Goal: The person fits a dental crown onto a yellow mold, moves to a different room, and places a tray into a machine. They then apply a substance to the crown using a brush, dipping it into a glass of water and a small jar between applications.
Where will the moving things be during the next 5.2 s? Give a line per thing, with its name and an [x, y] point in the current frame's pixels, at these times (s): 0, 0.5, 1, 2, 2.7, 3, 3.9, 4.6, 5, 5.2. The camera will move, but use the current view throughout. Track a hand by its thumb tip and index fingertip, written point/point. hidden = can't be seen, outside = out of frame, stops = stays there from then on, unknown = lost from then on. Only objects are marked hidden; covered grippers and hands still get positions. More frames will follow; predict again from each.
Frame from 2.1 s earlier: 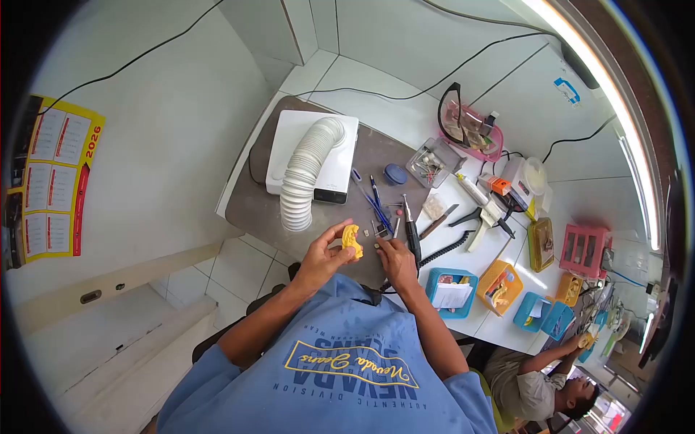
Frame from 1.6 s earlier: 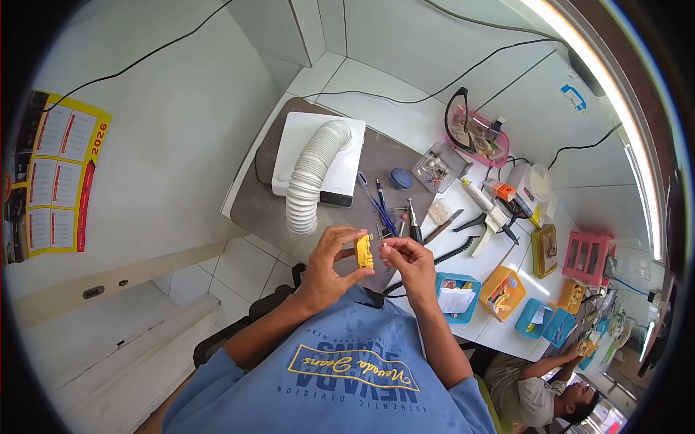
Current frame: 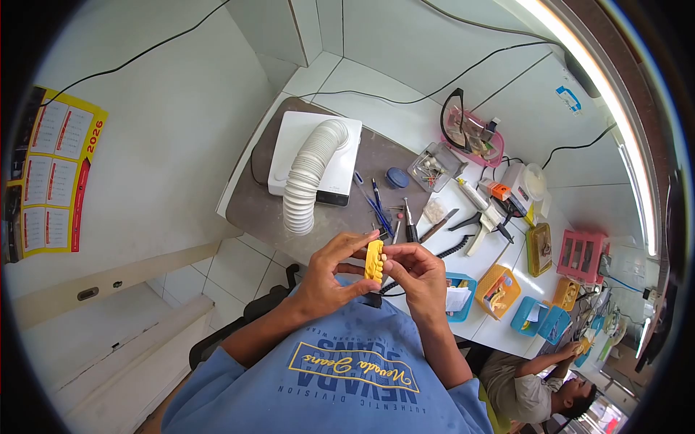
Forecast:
yellow dental mold: [374, 261] [373, 263] [374, 264] [371, 267] [367, 279] [362, 289] [362, 307] [362, 313] [367, 317] [368, 318]
left hand: [382, 288]/[378, 231] [379, 290]/[378, 231] [379, 293]/[380, 236] [374, 293]/[373, 243] [374, 298]/[381, 255] [371, 300]/[374, 267] [371, 317]/[377, 286] [368, 322]/[377, 291] stops
right hand: [385, 261]/[384, 250] [386, 264]/[384, 255] [386, 263]/[387, 261] [386, 267]/[387, 265] [375, 283]/[385, 260] [372, 293]/[382, 271] [376, 309]/[386, 287] [375, 319]/[373, 315] [373, 323]/[378, 319] [373, 323]/[377, 319]

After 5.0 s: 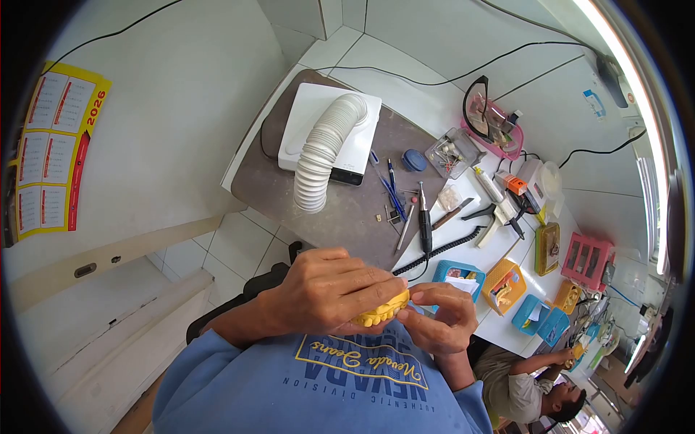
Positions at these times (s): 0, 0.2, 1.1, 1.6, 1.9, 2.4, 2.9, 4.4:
yellow dental mold: [384, 309] [385, 311] [385, 311] [397, 258] [425, 246] [494, 225] [481, 235] [471, 244]
small tooth-colored dental crown: hidden hidden hidden hidden hidden [478, 242] [466, 251] [454, 256]
left hand: [388, 318]/[401, 286] [388, 317]/[399, 287] [385, 310]/[392, 284] [400, 272]/[411, 245] [419, 264]/[439, 239] [473, 246]/[474, 223] [458, 250]/[462, 238] [450, 261]/[452, 242]
right hand: [390, 316]/[398, 313] [389, 316]/[396, 313] [391, 310]/[406, 296] [417, 253]/[397, 230] [441, 262]/[404, 208] [479, 270]/[496, 195] [459, 279]/[490, 211] [443, 290]/[482, 221]

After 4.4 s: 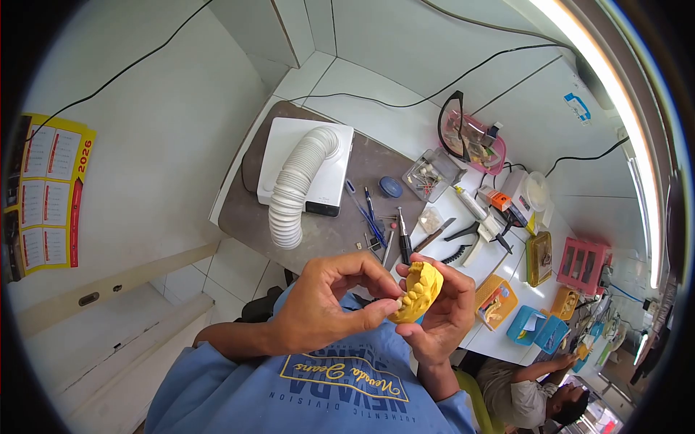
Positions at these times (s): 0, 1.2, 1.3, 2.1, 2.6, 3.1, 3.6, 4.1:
yellow dental mold: [417, 292] [405, 299] [404, 299] [423, 307] [445, 321] [445, 315] stops
left hand: [393, 311]/[398, 290] [390, 315]/[387, 305] [389, 314]/[386, 306] [420, 317]/[417, 311] [448, 330]/[458, 313] [436, 314]/[439, 301] [423, 298]/[427, 288] [428, 297]/[433, 282]
right hand: [390, 335]/[437, 263] [391, 343]/[416, 267] [389, 342]/[416, 267] [420, 322]/[435, 299] [441, 332]/[454, 316] [450, 324]/[457, 312] [462, 334]/[469, 331] [486, 320]/[490, 318]

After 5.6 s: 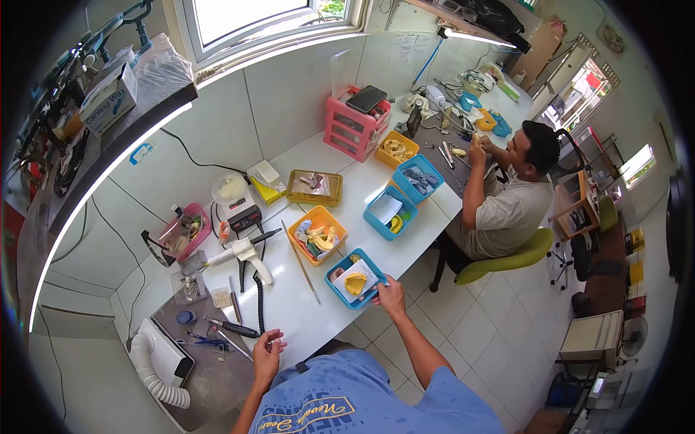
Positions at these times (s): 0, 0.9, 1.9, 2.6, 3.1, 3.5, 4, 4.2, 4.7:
black office chair with peeling seat: hidden hidden outside outside outside [348, 424] [348, 424] [348, 424] hidden
left hand: [277, 339]/[279, 331] [308, 421]/[307, 417] unknown
right hand: [379, 284]/[377, 276] [379, 344]/[379, 343] unknown

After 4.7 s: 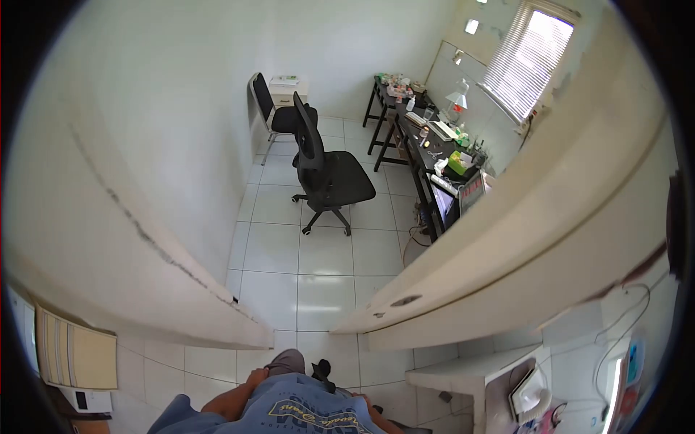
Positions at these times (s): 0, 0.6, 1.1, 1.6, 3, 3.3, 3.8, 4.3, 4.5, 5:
left hand: [270, 371]/[264, 372] [273, 267]/[269, 270] [282, 248]/[283, 247] [330, 218]/[330, 217] [374, 188]/[373, 189] [375, 188]/[373, 189] [374, 188]/[373, 189] [372, 190]/[372, 191] [372, 191]/[372, 192] [390, 175]/[390, 176]
right hand: [348, 390]/[352, 398] [366, 331]/[364, 345] [361, 287]/[346, 300] [475, 195]/[477, 198] [498, 197]/[502, 196] [498, 196]/[502, 194] [500, 196]/[502, 197] [502, 195]/[503, 196] [501, 195]/[502, 196] [500, 186]/[500, 187]

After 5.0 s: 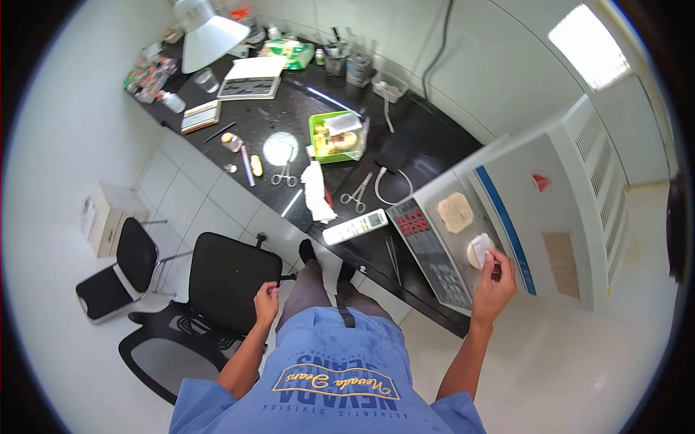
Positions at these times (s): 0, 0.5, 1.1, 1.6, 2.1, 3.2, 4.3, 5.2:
small white ceramic crown: [489, 252] [338, 242] [275, 150] [241, 124] [226, 118] [237, 110] [314, 163] [279, 229]
black mesh-back office chair: [220, 304] [220, 304] [220, 304] [220, 304] [220, 304] [220, 304] [220, 304] [243, 276]
left hand: [276, 290]/[276, 284] [335, 251]/[334, 236] [267, 149]/[268, 145] [233, 124]/[241, 119] [219, 118]/[221, 105] [228, 109]/[229, 109] [222, 193]/[224, 208] [240, 238]/[242, 234]
right hand: [487, 256]/[488, 250] [340, 240]/[341, 237] [276, 150]/[279, 149] [242, 130]/[246, 122] [226, 125]/[230, 110] [234, 119]/[241, 104] [312, 166]/[314, 164] [278, 229]/[283, 228]

